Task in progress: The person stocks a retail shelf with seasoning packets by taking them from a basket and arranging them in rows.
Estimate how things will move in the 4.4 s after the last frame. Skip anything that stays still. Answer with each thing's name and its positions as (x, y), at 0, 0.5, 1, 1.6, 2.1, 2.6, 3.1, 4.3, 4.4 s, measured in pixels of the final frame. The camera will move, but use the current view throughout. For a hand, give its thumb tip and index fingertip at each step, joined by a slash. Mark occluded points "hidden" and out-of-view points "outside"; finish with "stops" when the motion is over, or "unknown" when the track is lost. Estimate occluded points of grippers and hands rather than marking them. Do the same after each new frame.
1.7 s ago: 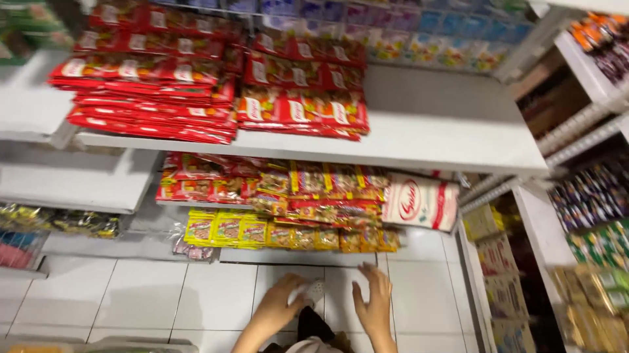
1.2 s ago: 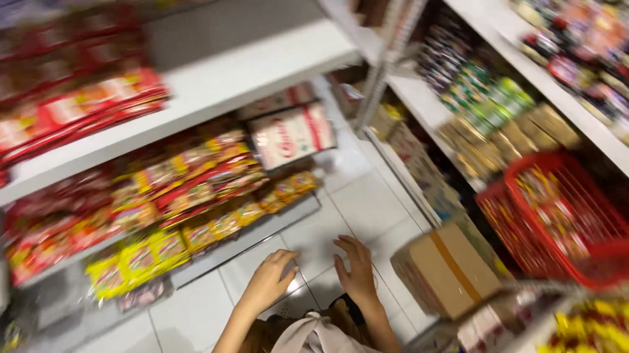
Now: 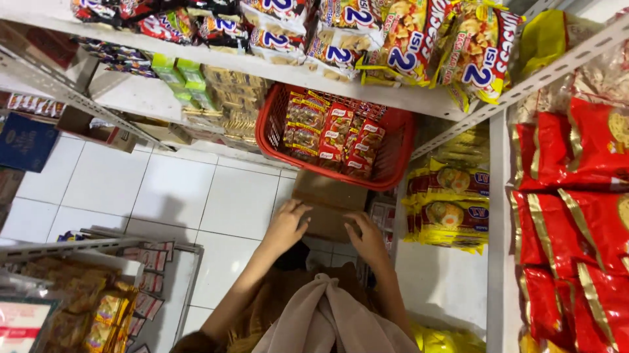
red Royco seasoning strip: (335, 137) (335, 137) (323, 142) (301, 159) (265, 239) outside outside outside outside
left hand: (307, 222)/(309, 209) (312, 177)/(310, 170) (311, 172)/(309, 168) (288, 133)/(316, 138) (259, 221)/(286, 198) outside/(136, 342) outside outside outside
right hand: (346, 224)/(346, 215) (329, 171)/(334, 174) (317, 157)/(327, 168) (319, 173)/(319, 159) (306, 214)/(320, 185) outside outside outside outside

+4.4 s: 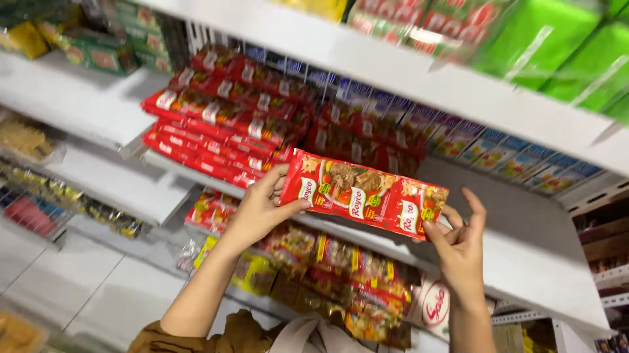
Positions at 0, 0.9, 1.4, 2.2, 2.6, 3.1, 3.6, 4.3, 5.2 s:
red Royco seasoning strip: (364, 196) (382, 136) (389, 132) (379, 131) (370, 127) stops
left hand: (305, 205)/(301, 170) (336, 123)/(353, 101) (338, 122)/(354, 105) (340, 141)/(350, 135) (359, 209)/(373, 176) outside outside outside outside
right hand: (430, 226)/(459, 193) (428, 144)/(437, 128) (429, 154)/(428, 141) (412, 162)/(410, 150) (422, 225)/(426, 198) outside outside outside outside

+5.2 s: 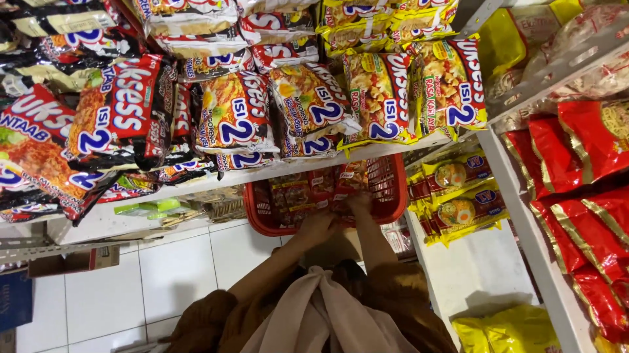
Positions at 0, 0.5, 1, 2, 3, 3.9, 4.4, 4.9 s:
red Royco seasoning strip: (351, 182) (301, 248) (302, 306) outside outside hidden hidden hidden
left hand: (340, 224)/(337, 218) (270, 254)/(297, 240) (287, 350)/(286, 313) outside unknown
right hand: (348, 199)/(353, 189) (318, 281)/(309, 262) outside outside outside outside outside outside

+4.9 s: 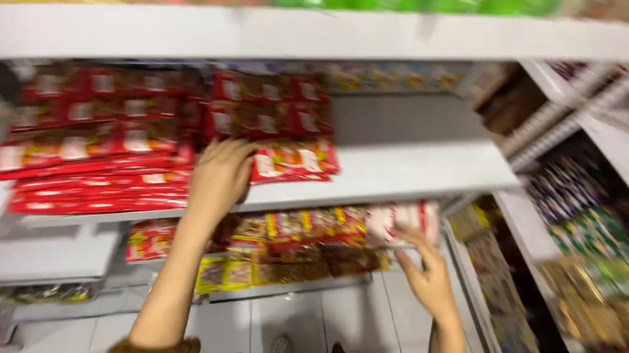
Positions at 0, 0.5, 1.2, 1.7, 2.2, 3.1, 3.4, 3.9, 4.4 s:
red Royco seasoning strip: outside outside outside outside outside outside outside (583, 350) (403, 322)
left hand: (248, 160)/(250, 149) outside outside outside outside outside outside (581, 332)/(603, 323) (401, 318)/(422, 291)
right hand: (398, 254)/(399, 232) outside outside outside outside outside outside outside outside/(437, 336)

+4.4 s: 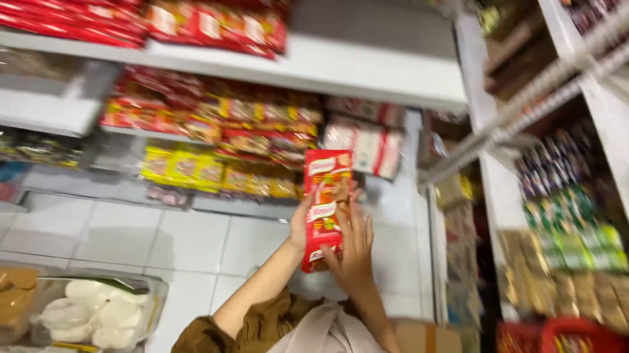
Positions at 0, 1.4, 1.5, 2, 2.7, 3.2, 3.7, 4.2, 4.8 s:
red Royco seasoning strip: (326, 209) (201, 19) (205, 24) (205, 14) (231, 8) stops
yellow and red Sedaap seasoning strip: (590, 346) (590, 346) (590, 346) (590, 346) (590, 346) (590, 346) (590, 346) (590, 346) (562, 316)
left hand: (313, 189)/(345, 178) (181, 48)/(142, 22) (192, 56)/(178, 31) (210, 49)/(188, 12) (267, 216)/(278, 202) (341, 265)/(352, 258) (462, 346)/(476, 342) (539, 347)/(551, 345) (551, 338)/(555, 333)
right hand: (322, 241)/(342, 212) (270, 34)/(274, 19) (267, 35)/(272, 24) (251, 42)/(267, 15) (302, 210)/(307, 199) (359, 280)/(360, 272) outside outside (541, 323)/(543, 323)

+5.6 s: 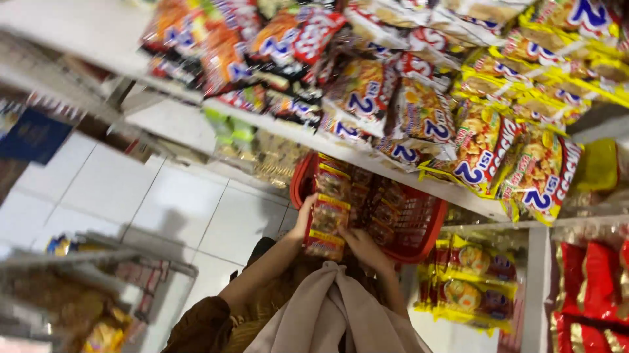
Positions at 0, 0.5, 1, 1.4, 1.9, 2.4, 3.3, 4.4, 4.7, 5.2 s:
yellow and red Sedaap seasoning strip: (328, 211) (294, 273) outside outside outside outside outside hidden hidden hidden
left hand: (315, 194)/(337, 202) (282, 259)/(303, 237) (171, 348)/(191, 306) outside outside outside outside (328, 207)/(333, 190) (341, 177)/(352, 171) (346, 170)/(347, 161)
right hand: (339, 225)/(336, 234) (282, 332)/(279, 287) outside outside outside outside (133, 341)/(119, 337) (348, 190)/(351, 183) (340, 178)/(339, 174) (344, 168)/(338, 167)

